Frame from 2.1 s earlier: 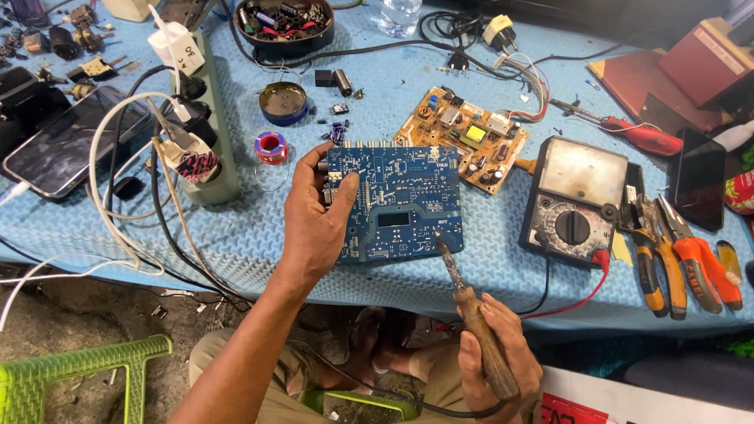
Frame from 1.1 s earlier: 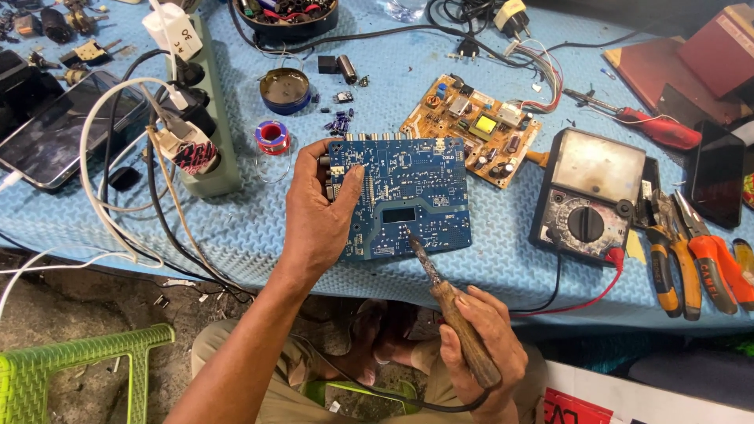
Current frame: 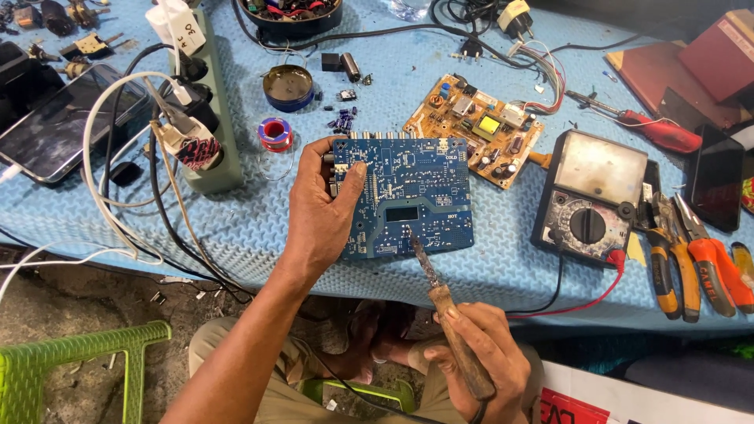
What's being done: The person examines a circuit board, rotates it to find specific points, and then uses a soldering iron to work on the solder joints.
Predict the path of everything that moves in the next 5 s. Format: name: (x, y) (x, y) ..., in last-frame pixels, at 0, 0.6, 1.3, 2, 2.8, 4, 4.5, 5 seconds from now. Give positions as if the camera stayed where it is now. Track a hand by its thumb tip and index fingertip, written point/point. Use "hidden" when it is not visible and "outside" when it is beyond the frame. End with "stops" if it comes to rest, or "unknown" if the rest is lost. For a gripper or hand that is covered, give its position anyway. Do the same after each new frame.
blue circuit board: (402, 197) (403, 196) (403, 196) (401, 196) (401, 196) (403, 194) (403, 196) (422, 182)
wooden-handled soldering iron: (449, 312) (458, 307) (460, 310) (468, 303) (471, 298) (470, 297) (469, 299) (515, 286)
left hand: (359, 167)/(347, 141) (359, 167)/(346, 137) (360, 167)/(347, 138) (361, 166)/(348, 139) (363, 165)/(348, 138) (364, 165)/(351, 141) (357, 163)/(349, 139) (376, 157)/(367, 95)
right hand: (432, 348)/(449, 316) (446, 342)/(456, 315) (453, 326)/(463, 302) (463, 322)/(474, 299) (465, 318)/(474, 296) (464, 320)/(472, 297) (464, 320)/(474, 298) (518, 309)/(530, 279)

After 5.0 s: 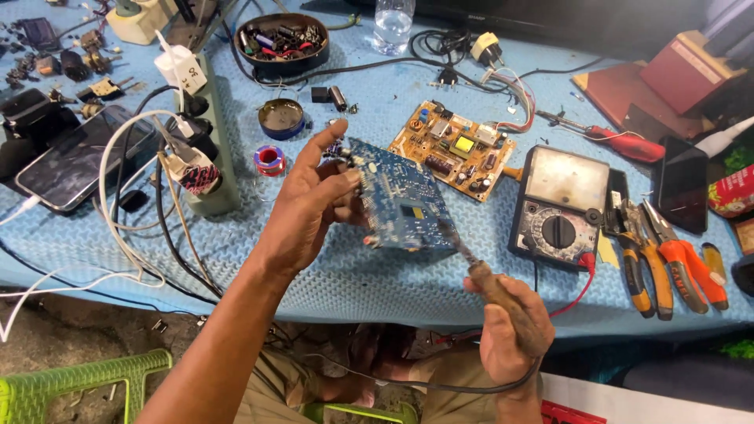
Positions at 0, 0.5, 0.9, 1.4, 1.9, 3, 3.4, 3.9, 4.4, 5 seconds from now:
blue circuit board: (398, 196) (450, 175) (466, 176) (490, 171) (417, 182) (390, 212) stops
wooden-handled soldering iron: (491, 289) (541, 278) (553, 279) (560, 279) (533, 283) (476, 306) (470, 307) (487, 298) (493, 296) (443, 198)
red and blue solder wire spool: (270, 160) (270, 160) (270, 160) (270, 160) (270, 160) (270, 160) (270, 160) (270, 154) (271, 147) (366, 201)
left hand: (354, 174)/(347, 122) (452, 136)/(436, 87) (490, 119)/(464, 81) (515, 112)/(483, 73) (409, 159)/(403, 111) (342, 193)/(335, 162) (289, 179)/(272, 144) (271, 191)/(299, 133) (286, 148)/(277, 120) (384, 207)/(371, 169)
right hand: (495, 310)/(505, 281) (547, 304)/(554, 274) (561, 304)/(566, 275) (567, 298)/(573, 273) (538, 309)/(549, 281) (470, 324)/(482, 300) (471, 324)/(481, 303) (480, 325)/(500, 294) (485, 325)/(502, 295) (398, 231)/(435, 200)

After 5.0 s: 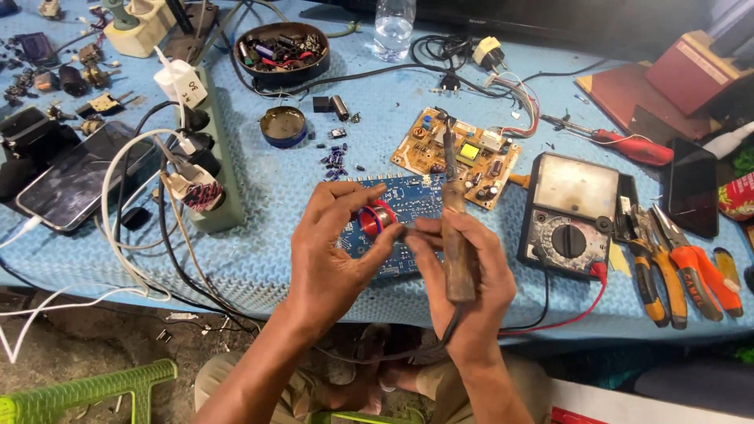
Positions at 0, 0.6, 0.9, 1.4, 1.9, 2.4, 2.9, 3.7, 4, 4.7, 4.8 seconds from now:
wooden-handled soldering iron: (455, 214) (426, 255) (447, 266) (479, 268) (454, 266) (463, 261) (485, 237) (463, 278) (459, 269) (477, 291) (475, 298)
red and blue solder wire spool: (376, 219) (331, 236) (316, 253) (363, 331) (364, 323) (323, 300) (320, 282) hidden hidden hidden hidden
left hand: (394, 224)/(380, 186) (344, 227)/(342, 216) (328, 260)/(317, 238) (391, 342)/(416, 305) (410, 326)/(402, 300) (363, 284)/(368, 281) (355, 264)/(356, 268) (420, 314)/(419, 308) (416, 306)/(411, 303) (382, 255)/(384, 247) (381, 257)/(383, 248)
right hand: (408, 248)/(447, 218) (388, 298)/(416, 265) (404, 306)/(438, 273) (434, 308)/(470, 283) (415, 304)/(443, 279) (442, 289)/(450, 269) (449, 276)/(469, 242) (433, 310)/(457, 284) (451, 300)/(452, 276) (479, 305)/(479, 283) (479, 309)/(478, 286)

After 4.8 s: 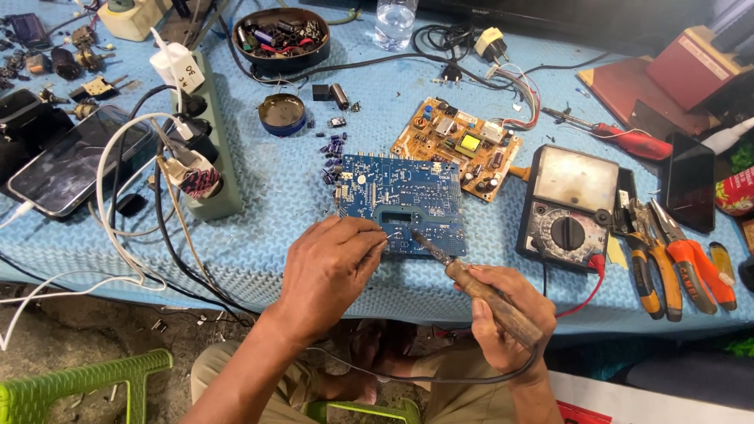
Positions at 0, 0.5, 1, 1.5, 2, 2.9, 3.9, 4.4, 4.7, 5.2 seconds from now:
left hand: (382, 245)/(384, 237) (380, 245)/(383, 236) (380, 241)/(382, 237) (382, 242)/(381, 237) (374, 240)/(376, 235) (368, 232)/(371, 228) stops
right hand: (479, 299)/(478, 276) (476, 303)/(473, 279) (471, 305)/(465, 283) stops

